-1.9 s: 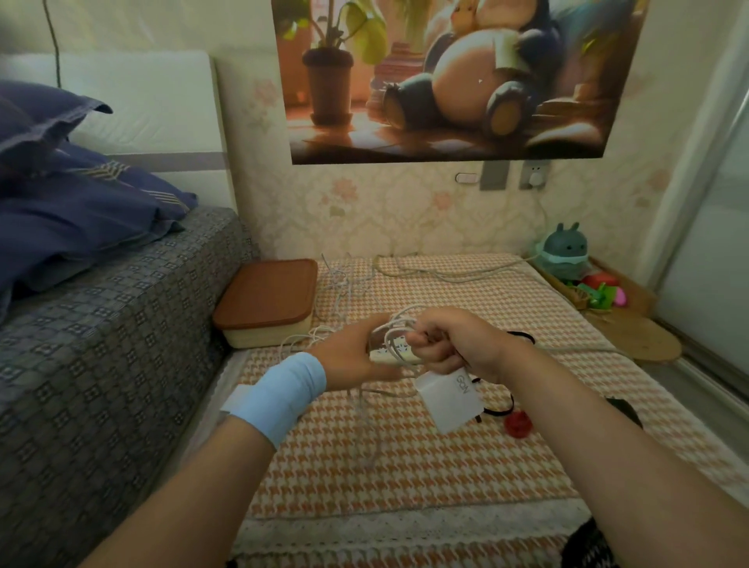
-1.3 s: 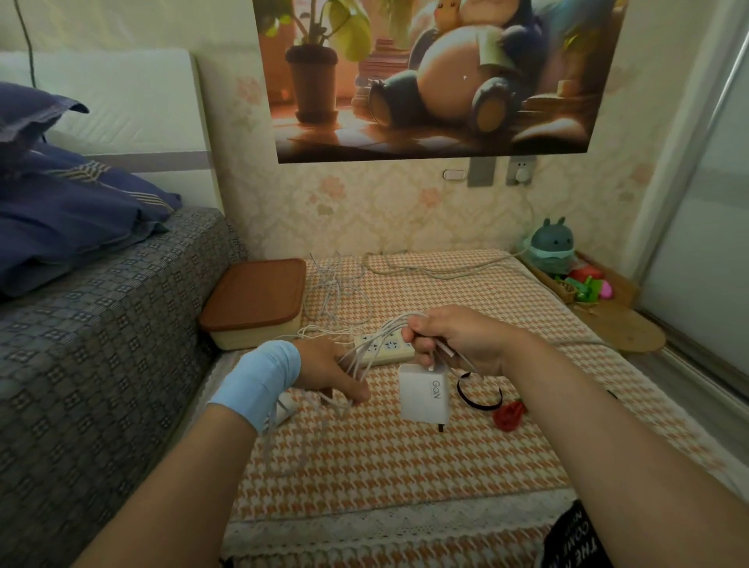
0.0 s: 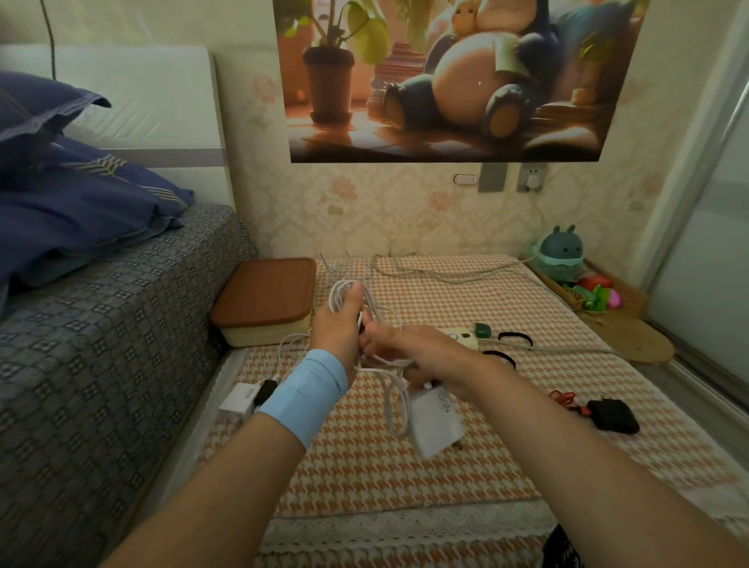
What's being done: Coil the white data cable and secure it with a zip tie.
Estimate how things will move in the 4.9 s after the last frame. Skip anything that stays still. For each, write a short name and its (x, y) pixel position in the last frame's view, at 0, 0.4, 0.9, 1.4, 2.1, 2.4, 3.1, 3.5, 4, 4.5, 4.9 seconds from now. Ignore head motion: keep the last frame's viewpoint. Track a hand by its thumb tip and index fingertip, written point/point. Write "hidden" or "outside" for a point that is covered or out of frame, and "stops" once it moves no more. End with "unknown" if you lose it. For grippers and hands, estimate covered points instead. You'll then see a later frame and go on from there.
white cable with large 120W charger: (384, 375) (387, 361) (392, 367) (391, 360) (398, 366) (390, 365) (390, 350) (389, 340) (357, 395) (383, 360) (382, 348)
left hand: (359, 286)/(368, 312) (357, 287)/(349, 303) (358, 308)/(348, 323) (351, 304)/(342, 341) (407, 388)/(404, 369) (388, 375)/(375, 337) (410, 383)/(397, 375) (400, 355)/(397, 364) (400, 365)/(376, 288) (396, 401)/(397, 388) (393, 376)/(396, 374)
right hand: (362, 325)/(368, 363) (373, 392)/(398, 388) (392, 401)/(424, 408) (393, 386)/(423, 406) (405, 375)/(416, 387) (390, 378)/(399, 385) (399, 345)/(402, 362) (405, 331)/(399, 347) (364, 363)/(355, 354) (387, 355)/(390, 371) (404, 335)/(401, 342)

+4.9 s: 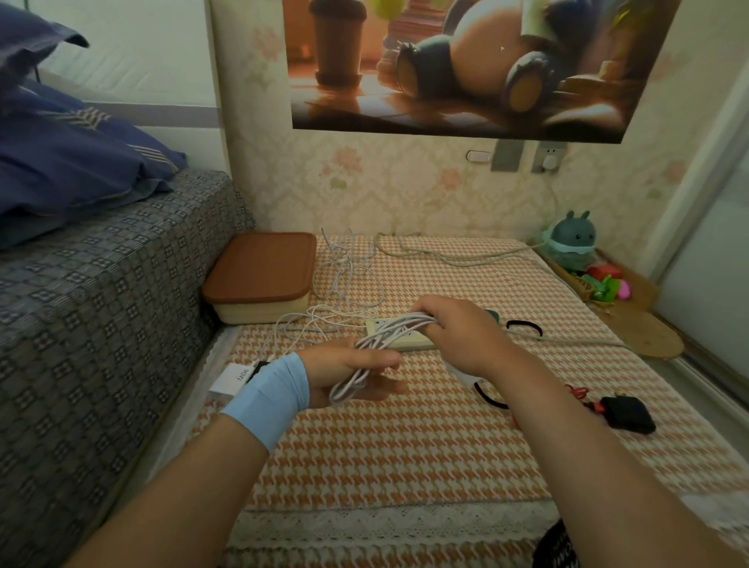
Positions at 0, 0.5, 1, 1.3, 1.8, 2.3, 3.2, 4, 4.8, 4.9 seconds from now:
white cable with large 120W charger: (389, 334) (390, 332) (367, 370) (343, 357) (372, 394) (391, 356) (381, 358) (397, 350) (404, 341) (414, 330)
left hand: (401, 365)/(404, 362) (373, 304)/(374, 318) (399, 334)/(391, 343) (366, 313)/(367, 331) (415, 376)/(419, 357) (409, 381)/(403, 374) (396, 380)/(387, 374) (413, 361)/(402, 377) (421, 358)/(408, 368) (427, 346)/(413, 361)
right hand: (413, 320)/(410, 328) (372, 343)/(369, 361) (366, 361)/(359, 372) (393, 343)/(386, 339) (366, 323)/(382, 335) (381, 314)/(400, 335) (376, 318)/(402, 345) (394, 306)/(398, 325) (398, 308)/(419, 337) (421, 294)/(418, 315)

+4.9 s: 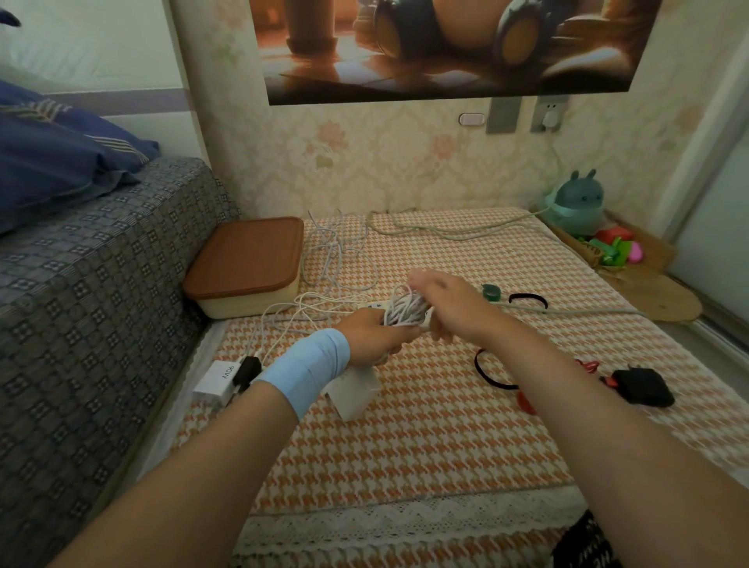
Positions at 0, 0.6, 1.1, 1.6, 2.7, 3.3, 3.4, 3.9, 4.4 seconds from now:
white cable with large 120W charger: (404, 314) (414, 303) (381, 293) (396, 294) (389, 323) (385, 313) (385, 315) (392, 320) (388, 312)
black cable tie: (490, 381) (515, 382) (440, 286) (374, 297) (360, 297) (386, 291) (388, 294) (362, 290) (384, 308)
left hand: (419, 330)/(405, 347) (435, 312)/(420, 331) (400, 296)/(388, 313) (402, 319)/(405, 327) (395, 293)/(408, 319) (371, 276)/(385, 299) (371, 277)/(388, 297) (393, 287)/(410, 309) (360, 279)/(370, 295)
right hand: (408, 274)/(407, 297) (469, 371)/(495, 377) (424, 294)/(414, 302) (385, 298)/(403, 317) (384, 300)/(407, 319) (382, 292)/(402, 296) (384, 296)/(407, 302) (386, 302)/(406, 307) (398, 327)/(390, 326)

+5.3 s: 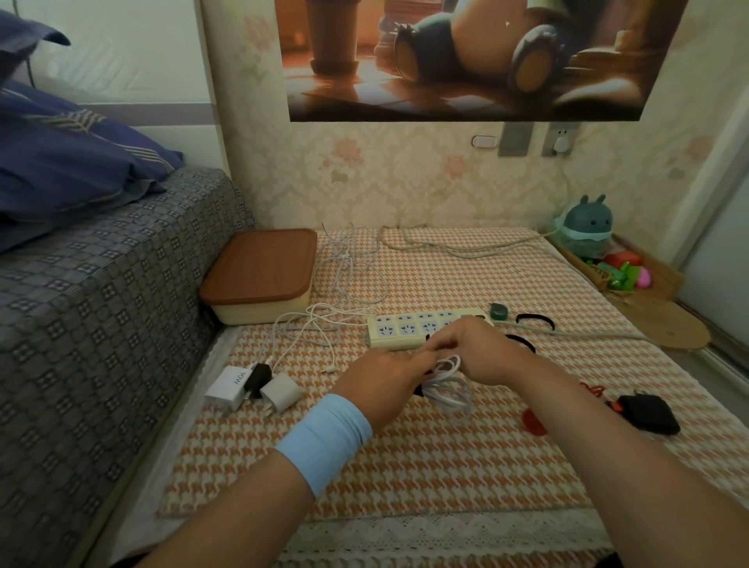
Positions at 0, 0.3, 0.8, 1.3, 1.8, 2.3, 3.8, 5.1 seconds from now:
white cable with large 120W charger: (441, 386) (450, 395) (430, 394) (433, 407) (436, 407) (437, 409) (414, 395) (400, 347)
black cable tie: (420, 388) (430, 394) (434, 382) (444, 391) (452, 393) (452, 391) (436, 385) (406, 343)
left hand: (411, 381)/(432, 359) (427, 394)/(423, 384) (433, 370)/(413, 394) (440, 368)/(418, 394) (449, 366)/(429, 395) (449, 363)/(431, 390) (435, 368)/(428, 355) (419, 355)/(409, 363)
right hand: (424, 356)/(415, 361) (437, 365)/(427, 361) (443, 350)/(429, 353) (445, 355)/(447, 372) (461, 386)/(453, 389) (459, 398)/(451, 389) (436, 375)/(447, 374) (406, 356)/(402, 341)

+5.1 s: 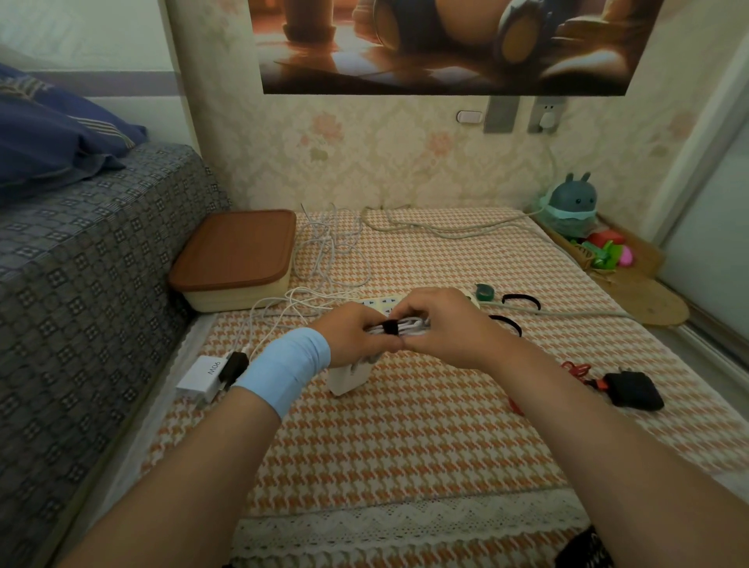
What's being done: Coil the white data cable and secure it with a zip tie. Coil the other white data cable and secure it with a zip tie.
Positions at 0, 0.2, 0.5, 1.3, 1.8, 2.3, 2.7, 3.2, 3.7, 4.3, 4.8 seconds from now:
white cable with large 120W charger: (384, 330) (371, 307) (333, 322) (377, 383) (352, 412) (247, 436) (264, 439) stops
black cable tie: (390, 327) (360, 305) (325, 295) (346, 379) (316, 414) (190, 457) (195, 449) (195, 449) hidden hidden hidden
white cable with small charger: (260, 382) (260, 382) (260, 382) (260, 382) (260, 382) (260, 382) (260, 382) (281, 330) (370, 306) (409, 395) (424, 365)
left hand: (403, 339)/(393, 347) (382, 315)/(370, 324) (341, 298)/(333, 286) (321, 374)/(350, 322) (320, 436)/(325, 401) (206, 446)/(212, 426) (231, 370)/(262, 351) (297, 344)/(288, 312) (306, 353)/(316, 348) (351, 300)/(345, 308) (327, 293)/(317, 306)
right hand: (390, 339)/(386, 324) (407, 333)/(401, 260) (339, 364)/(361, 301) (403, 410)/(386, 357) (384, 430)/(360, 383) (268, 456)/(263, 399) (306, 361)/(286, 350) (275, 365)/(269, 309) (373, 325)/(360, 302) (379, 369)/(355, 340) (383, 271)/(371, 291)

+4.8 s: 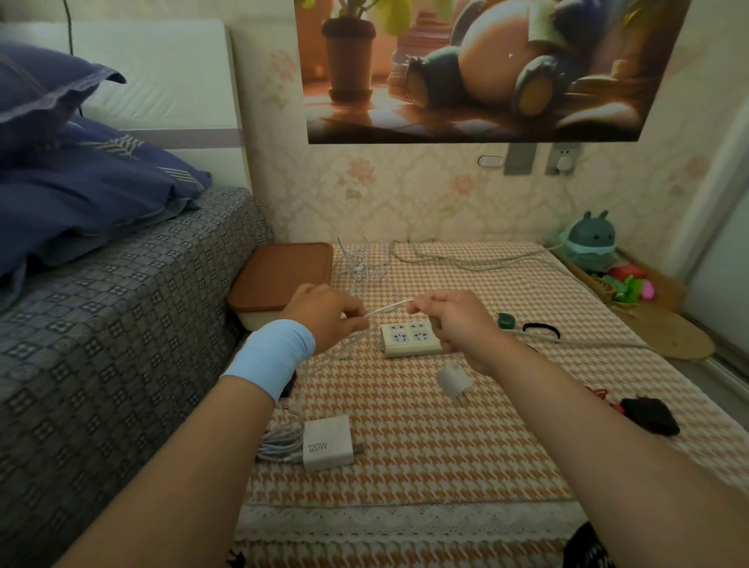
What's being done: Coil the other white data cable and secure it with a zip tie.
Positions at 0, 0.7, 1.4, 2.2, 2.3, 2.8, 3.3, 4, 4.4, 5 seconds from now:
white cable with small charger: (453, 379) (438, 371) (359, 383) (344, 384) (343, 385) (342, 389) (343, 392) (338, 391) (302, 307) (334, 405)
left hand: (369, 316)/(360, 326) (428, 313)/(434, 291) (406, 287)/(413, 298) (402, 291)/(414, 294) (421, 288)/(424, 297) (347, 240)/(363, 257) (417, 282)/(416, 302) (304, 225)/(314, 243) (415, 301)/(475, 274) (351, 226)/(355, 260)
right hand: (417, 297)/(407, 314) (436, 274)/(424, 294) (408, 313)/(404, 318) (427, 304)/(425, 309) (425, 310)/(429, 303) (455, 384)/(444, 391) (433, 305)/(410, 301) (447, 392)/(450, 419) (430, 338)/(427, 367) (441, 342)/(434, 350)

